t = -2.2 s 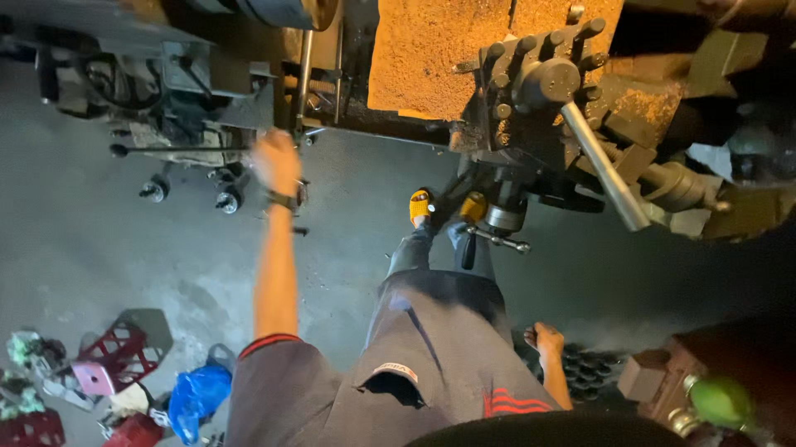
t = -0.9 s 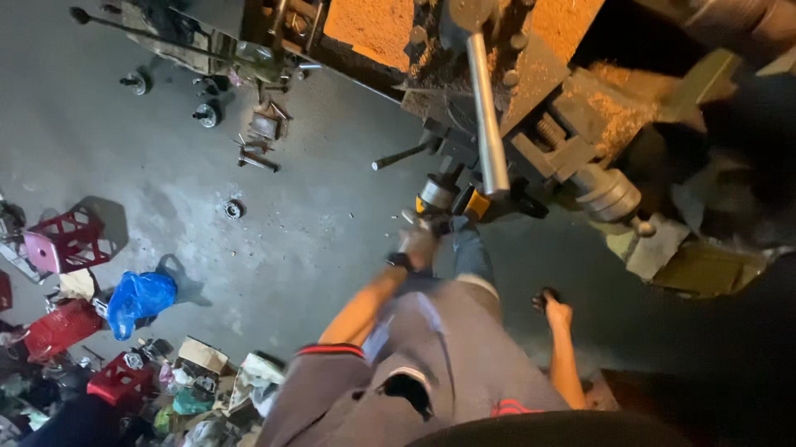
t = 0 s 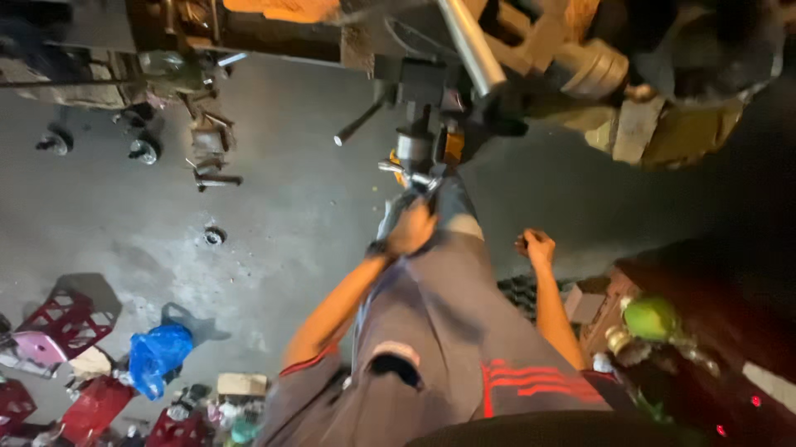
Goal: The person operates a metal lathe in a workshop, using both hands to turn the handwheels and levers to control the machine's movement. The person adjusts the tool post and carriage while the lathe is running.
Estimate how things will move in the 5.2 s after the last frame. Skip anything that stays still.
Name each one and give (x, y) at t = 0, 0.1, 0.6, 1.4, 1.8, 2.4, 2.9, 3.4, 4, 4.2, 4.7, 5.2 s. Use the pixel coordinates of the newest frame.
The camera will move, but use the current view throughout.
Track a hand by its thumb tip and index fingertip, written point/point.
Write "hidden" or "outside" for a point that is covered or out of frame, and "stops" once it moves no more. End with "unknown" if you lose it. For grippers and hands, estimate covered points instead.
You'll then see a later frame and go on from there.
silver ball crank with dial: (409, 175) (410, 178) (407, 175) (391, 179) (383, 170) (367, 170) (346, 173) (341, 165) (337, 163) (334, 165) (322, 155) (317, 153)
black carriage handwheel: (493, 124) (493, 124) (481, 125) (465, 124) (452, 118) (440, 116) (424, 115) (408, 107) (405, 105) (399, 103) (398, 102) (394, 99)
left hand: (442, 219)/(431, 208) (415, 209)/(399, 194) (424, 208)/(409, 207) (410, 187)/(396, 185) (412, 201)/(394, 194) (356, 186)/(345, 187) (355, 191)/(345, 191) (373, 188)/(355, 182) (364, 182)/(352, 175) (347, 178)/(344, 185) (331, 157)/(338, 144) (340, 157)/(326, 136)
right hand: (516, 231)/(521, 233) (517, 227)/(520, 228) (432, 156)/(438, 149) (466, 141)/(467, 156) (461, 146)/(447, 131) (448, 151)/(460, 162) (444, 152)/(454, 157) (372, 123)/(396, 129) (431, 145)/(445, 148) (425, 145)/(438, 147) (430, 143)/(448, 144) (411, 108)/(453, 114)

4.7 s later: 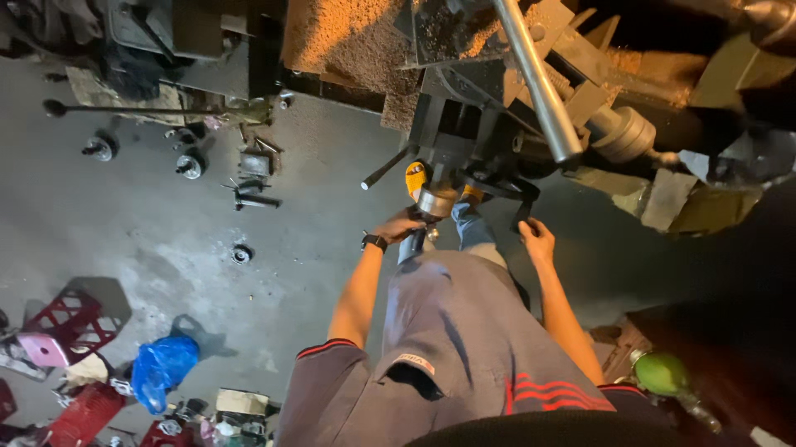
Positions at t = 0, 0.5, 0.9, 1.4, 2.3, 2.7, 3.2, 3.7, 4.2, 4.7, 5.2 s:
short black switch lever: (152, 34) (152, 34) (152, 34) (152, 34) (152, 34) (146, 50) (129, 46) (128, 45) (126, 43) (131, 45) (121, 40)
left hand: (437, 227)/(440, 213) (451, 231)/(431, 206) (442, 232)/(416, 210) (442, 231)/(411, 211) (260, 144)/(229, 133) (177, 61)/(124, 45) (139, 68)/(123, 31) (136, 71)/(125, 31) (134, 69)/(124, 29) (135, 64)/(132, 69) (141, 38)/(130, 38)
right hand: (519, 219)/(530, 219) (508, 188)/(543, 196) (535, 190)/(530, 198) (531, 190)/(528, 200) (544, 226)/(538, 227) (606, 166)/(628, 156) (581, 122)/(589, 82) (579, 126)/(582, 87) (571, 126)/(568, 83) (560, 125)/(554, 76) (569, 112)/(568, 68)

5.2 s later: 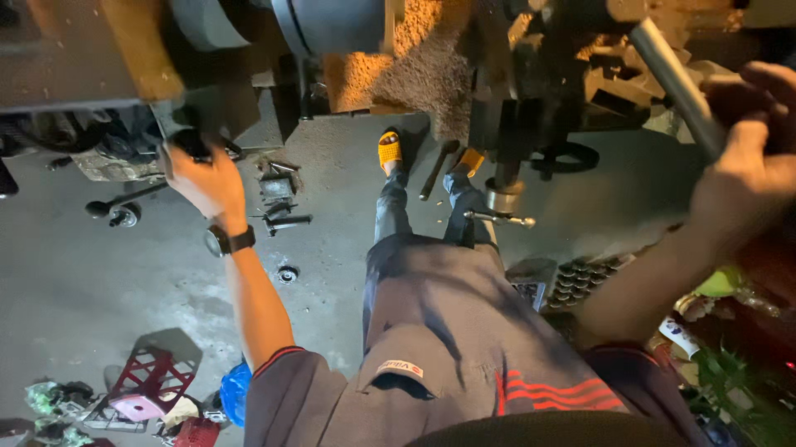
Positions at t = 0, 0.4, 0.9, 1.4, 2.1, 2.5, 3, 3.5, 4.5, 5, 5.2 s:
round steel lathe chuck: (331, 24) (331, 24) (331, 24) (331, 24) (331, 24) (331, 24) outside outside outside outside outside
short metal cylinder: hidden hidden hidden hidden hidden hidden hidden hidden outside (429, 50) (436, 102)
left hand: (206, 134)/(195, 138) (220, 136)/(190, 130) (205, 175)/(180, 136) (197, 161)/(183, 130) (201, 165)/(182, 132) (211, 168)/(192, 150) (424, 7)/outside (351, 58)/(329, 50) (299, 20)/outside (288, 4)/outside (283, 7)/outside
right hand: (747, 123)/(750, 80) (744, 133)/(744, 95) (746, 134)/(750, 97) (748, 134)/(750, 95) (746, 131)/(751, 96) (746, 135)/(752, 97) (757, 190)/outside (625, 152)/(625, 133) outside unknown

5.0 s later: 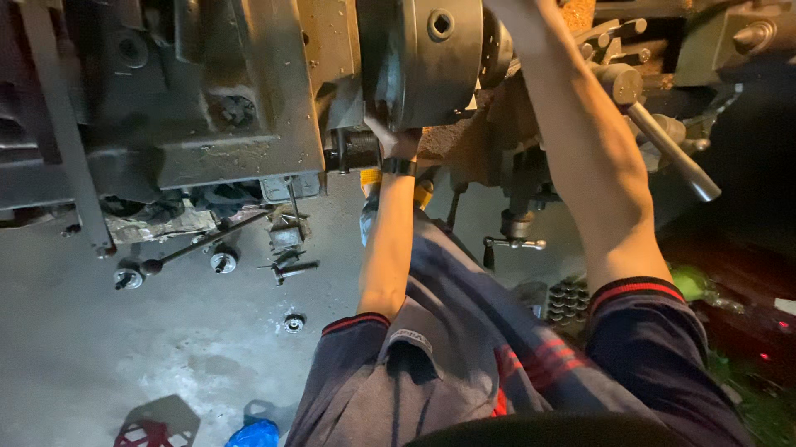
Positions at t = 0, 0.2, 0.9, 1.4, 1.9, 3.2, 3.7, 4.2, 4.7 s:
round steel lathe chuck: (429, 60) (430, 68) (419, 91) (419, 91) (419, 91) (419, 91) hidden hidden hidden
short metal cylinder: (474, 117) (476, 152) (482, 229) (497, 225) (495, 227) (503, 228) (580, 229) (627, 156) hidden
left hand: (369, 95)/(384, 80) (367, 98)/(386, 83) (305, 211)/(296, 218) (297, 199)/(305, 210) (301, 199)/(294, 203) (348, 233)/(346, 240) (414, 253)/(411, 257) (495, 279)/(487, 276) (542, 254)/(501, 244)

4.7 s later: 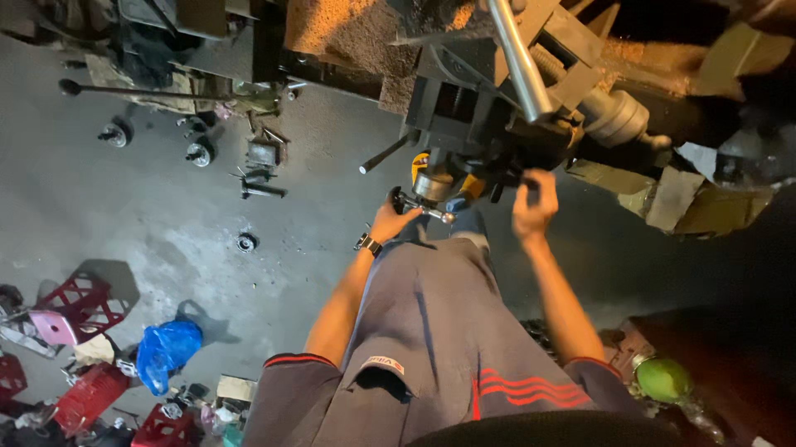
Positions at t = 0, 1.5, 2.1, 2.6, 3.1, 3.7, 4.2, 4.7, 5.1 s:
black carriage handwheel: (502, 171) (494, 176) (494, 174) (502, 181) (509, 187) (508, 186) (505, 177) stops
left hand: (429, 213)/(402, 194) (439, 212)/(406, 190) (442, 211)/(408, 191) (468, 213)/(459, 202) (509, 179)/(494, 193) (480, 178)/(476, 184) (512, 183)/(472, 177) (482, 170)/(482, 180) (518, 183)/(474, 180)
right hand: (525, 185)/(527, 176) (517, 179)/(520, 187) (536, 160)/(528, 165) (512, 194)/(522, 186) (502, 196)/(513, 197) (516, 197)/(532, 184) (500, 192)/(517, 193) (513, 199)/(534, 194) (499, 193)/(519, 197)

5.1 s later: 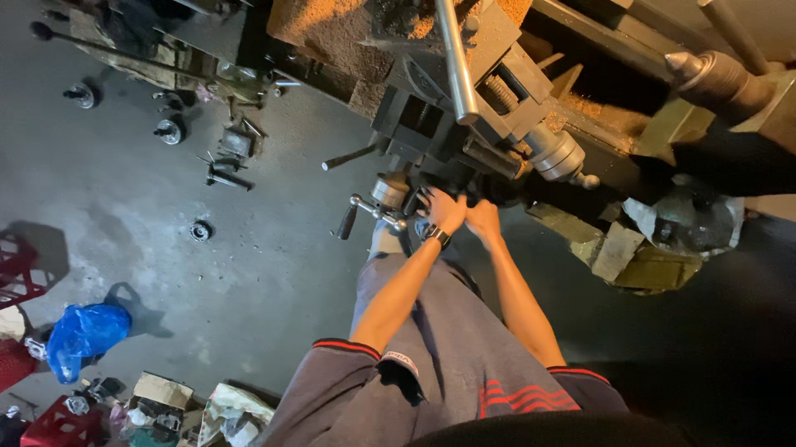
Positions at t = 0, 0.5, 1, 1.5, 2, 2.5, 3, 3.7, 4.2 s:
left hand: (466, 198)/(427, 189) (438, 187)/(433, 195) (455, 193)/(431, 189) (439, 187)/(430, 190) (415, 212)/(418, 206) (375, 206)/(356, 193) (386, 223)/(366, 203) stops
right hand: (448, 205)/(468, 214) (453, 211)/(474, 208) (443, 207)/(459, 212) (446, 206)/(463, 204) (443, 206)/(459, 208) (440, 204)/(459, 209) (432, 201)/(456, 209) (427, 195)/(450, 207) (426, 195)/(450, 203)

